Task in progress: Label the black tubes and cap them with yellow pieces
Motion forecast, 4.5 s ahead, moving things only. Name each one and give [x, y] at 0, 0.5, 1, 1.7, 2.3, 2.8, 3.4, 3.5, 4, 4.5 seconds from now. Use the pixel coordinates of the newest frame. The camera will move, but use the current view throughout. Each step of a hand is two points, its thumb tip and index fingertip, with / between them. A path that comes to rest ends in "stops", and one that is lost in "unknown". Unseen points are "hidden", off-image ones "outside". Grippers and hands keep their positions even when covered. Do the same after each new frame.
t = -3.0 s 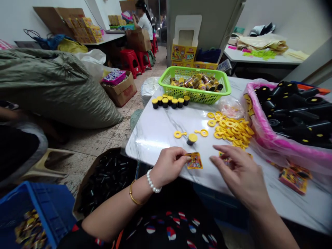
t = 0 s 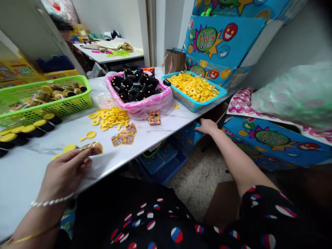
orange printed label: [93, 149] [97, 150] [98, 151] [97, 155] [97, 157] [10, 176] [3, 186] outside [2, 185] [41, 161]
open blue printed cardboard box: [196, 131] [205, 145] [196, 157] [223, 191] hidden hidden hidden hidden hidden hidden
black tube with yellow cap: [72, 149] [72, 149] [72, 149] [72, 149] [72, 149] [72, 149] [69, 162] [66, 164] [34, 148] [25, 143]
left hand: [95, 155]/[91, 152] [99, 153]/[96, 152] [98, 154]/[97, 154] [96, 160]/[99, 161] [98, 158]/[99, 158] outside/[21, 174] outside/[14, 183] outside/[12, 184] outside/[18, 183] [35, 163]/[48, 164]
right hand: [197, 128]/[200, 125] [184, 164]/[186, 161] [180, 155]/[182, 153] [204, 174]/[208, 172] unknown

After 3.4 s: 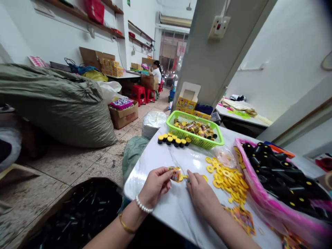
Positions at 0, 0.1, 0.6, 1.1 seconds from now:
orange printed label: [175, 174] [173, 172] [175, 174] [196, 179]
black tube with yellow cap: [188, 181] [187, 182] [189, 160] [197, 160]
left hand: [175, 171]/[175, 175] [174, 170]/[174, 174] [177, 174]/[176, 177] [196, 180]/[194, 182]
right hand: [191, 185]/[185, 173] [194, 187]/[185, 170] [196, 160]/[197, 149] [241, 215]/[237, 212]

